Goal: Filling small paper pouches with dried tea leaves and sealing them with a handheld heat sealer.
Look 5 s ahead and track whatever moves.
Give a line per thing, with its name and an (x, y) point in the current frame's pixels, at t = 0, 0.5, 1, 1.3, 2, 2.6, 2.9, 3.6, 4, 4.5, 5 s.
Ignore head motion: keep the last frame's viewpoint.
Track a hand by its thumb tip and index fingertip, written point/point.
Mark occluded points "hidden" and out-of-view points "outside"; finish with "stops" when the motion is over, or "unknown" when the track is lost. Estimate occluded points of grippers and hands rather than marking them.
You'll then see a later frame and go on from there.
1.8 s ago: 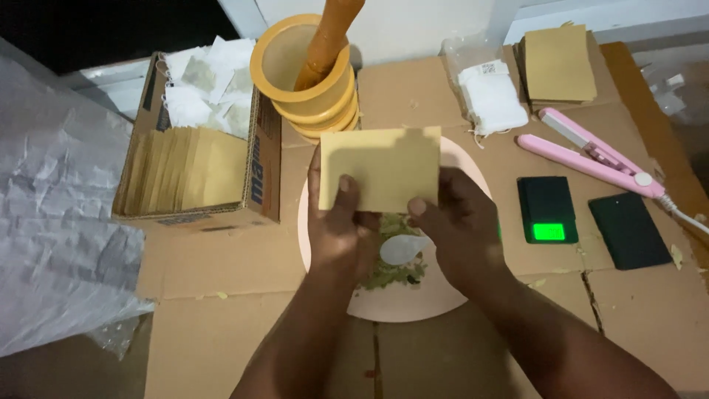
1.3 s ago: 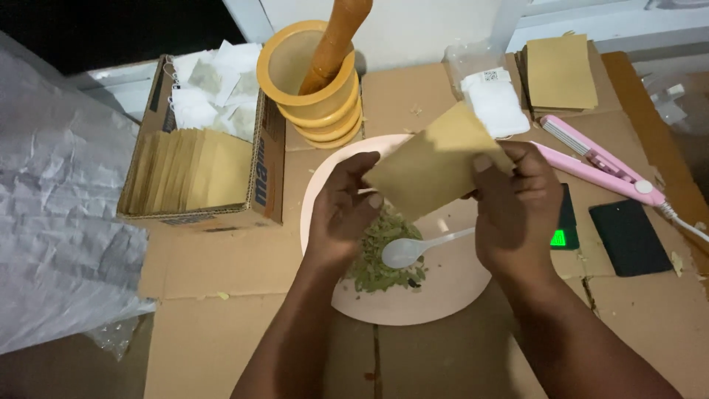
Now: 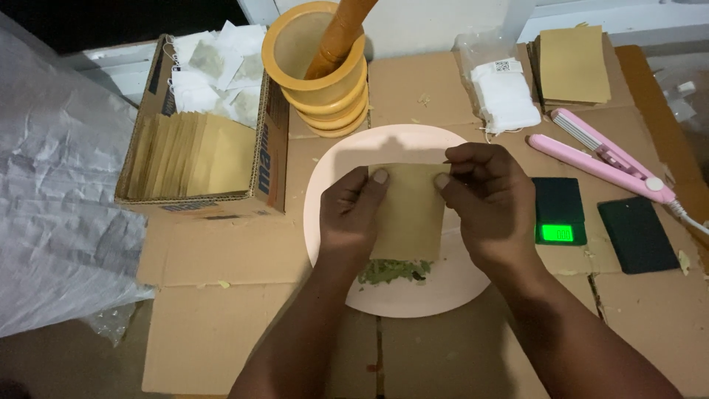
brown paper pouch: (408, 212) (409, 217) (411, 224) (411, 226) (414, 227) (411, 223) (418, 211) (416, 198) (409, 189) (403, 189) (402, 190)
pink handheld heat sealer: (602, 158) (602, 158) (602, 158) (602, 158) (602, 158) (602, 158) (602, 158) (602, 158) (602, 158) (594, 156) (593, 121)
left hand: (373, 176)/(386, 187) (374, 175)/(383, 173) (379, 177)/(386, 176) (378, 178)/(384, 182) (387, 177)/(389, 183) (370, 168)/(381, 176) (407, 186)/(410, 182) (412, 187)/(409, 188) (401, 184)/(397, 183) (397, 190)/(400, 177) (393, 190)/(397, 179)
right hand: (445, 179)/(450, 159) (437, 185)/(443, 161) (443, 184)/(452, 156) (440, 187)/(454, 154) (438, 186)/(452, 155) (440, 183)/(458, 150) (450, 173)/(471, 142) (448, 175)/(466, 137) (518, 132)/(536, 109) (602, 182)/(611, 181) (606, 169)/(614, 95)

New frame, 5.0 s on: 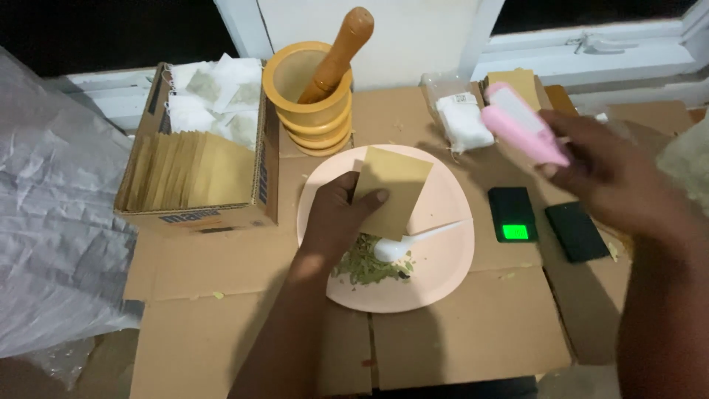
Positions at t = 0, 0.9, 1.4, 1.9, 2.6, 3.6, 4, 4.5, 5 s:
brown paper pouch: (391, 193) (392, 210) stops
pink handheld heat sealer: (534, 133) (426, 173) (435, 170) stops
left hand: (384, 192)/(385, 184) (389, 202)/(388, 198) (388, 199)/(385, 199) (389, 201)/(385, 201) (390, 200)/(390, 194) stops
right hand: (547, 170)/(547, 117) (429, 198)/(426, 170) (434, 198)/(431, 168) stops

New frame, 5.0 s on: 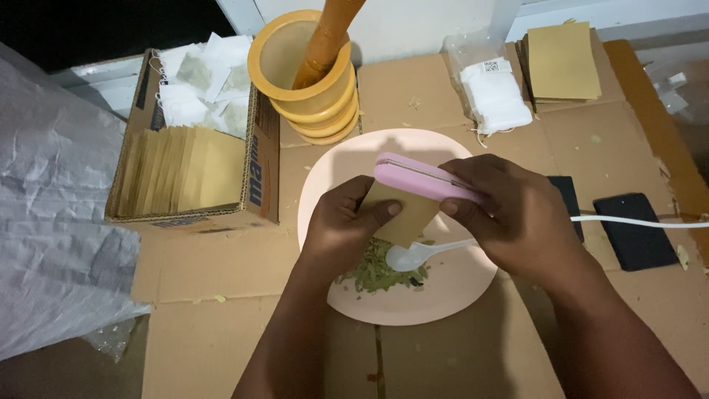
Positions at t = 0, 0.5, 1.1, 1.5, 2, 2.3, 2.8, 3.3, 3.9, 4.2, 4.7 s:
pink handheld heat sealer: (441, 184) (440, 185) (432, 191) (431, 193) (432, 196) (436, 199) (441, 206) (446, 202) stops
left hand: (395, 204)/(397, 198) (394, 204)/(393, 203) (390, 201)/(380, 162) (386, 199)/(381, 174) (386, 205)/(381, 177) (395, 206)/(392, 184) (405, 218)/(406, 194) (417, 221)/(406, 179) (407, 213)/(412, 202) stops
right hand: (447, 202)/(446, 169) (449, 198)/(446, 170) (438, 209)/(440, 177) (436, 211)/(437, 178) (430, 210)/(435, 172) (428, 210)/(431, 172) (427, 210)/(426, 182) (431, 205)/(432, 184) (431, 205)/(440, 179) stops

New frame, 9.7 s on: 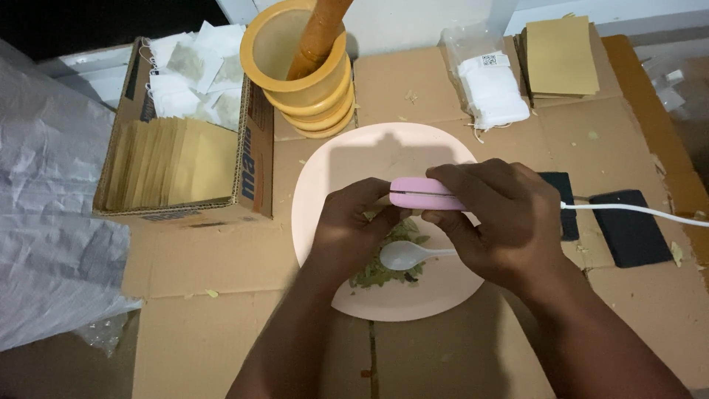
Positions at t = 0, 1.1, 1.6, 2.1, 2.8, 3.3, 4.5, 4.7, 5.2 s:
pink handheld heat sealer: (444, 195) (447, 196) (448, 195) (449, 196) (442, 200) (442, 202) (443, 201) (444, 201) (543, 111)
left hand: (404, 206)/(410, 198) (404, 206)/(409, 198) (404, 206)/(409, 200) (405, 206)/(410, 197) (405, 205)/(409, 200) (404, 205)/(411, 199) (402, 206)/(410, 202) (401, 207)/(409, 202) (382, 185)/(383, 179)
right hand: (429, 201)/(435, 177) (426, 203)/(435, 177) (428, 201)/(436, 178) (428, 204)/(435, 178) (428, 206)/(431, 180) (423, 208)/(426, 182) (421, 210)/(428, 183) (422, 210)/(426, 183) (519, 137)/(548, 77)

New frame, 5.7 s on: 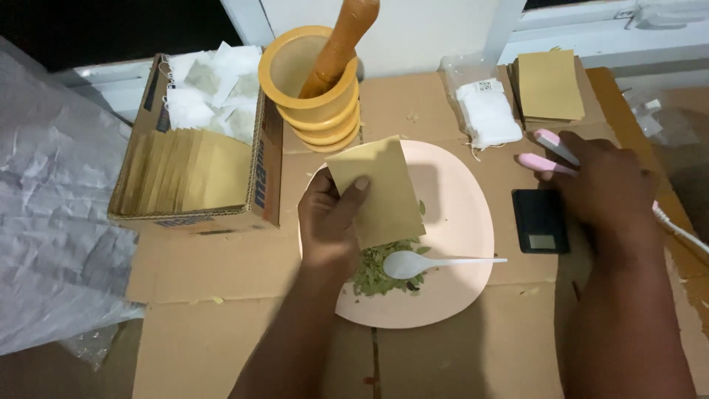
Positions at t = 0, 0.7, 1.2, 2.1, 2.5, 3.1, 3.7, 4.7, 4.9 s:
brown paper pouch: (376, 193) (369, 180) (385, 198) (397, 195) (220, 121) (206, 158) (225, 158) hidden hidden
pink handheld heat sealer: (559, 158) (504, 193) stops
left hand: (363, 181)/(358, 167) (350, 176)/(341, 164) (348, 180)/(344, 160) (362, 189)/(362, 171) (193, 157)/(169, 139) (181, 188)/(190, 175) (242, 190)/(218, 196) (228, 174)/(236, 152) (226, 168)/(229, 145)
right hand: (536, 170)/(548, 139) (416, 205)/(423, 165) (421, 207)/(424, 176) (443, 183)/(450, 150) (438, 184)/(444, 151) (433, 187)/(436, 160) (434, 186)/(436, 160) (441, 183)/(442, 157) (441, 182)/(443, 156)

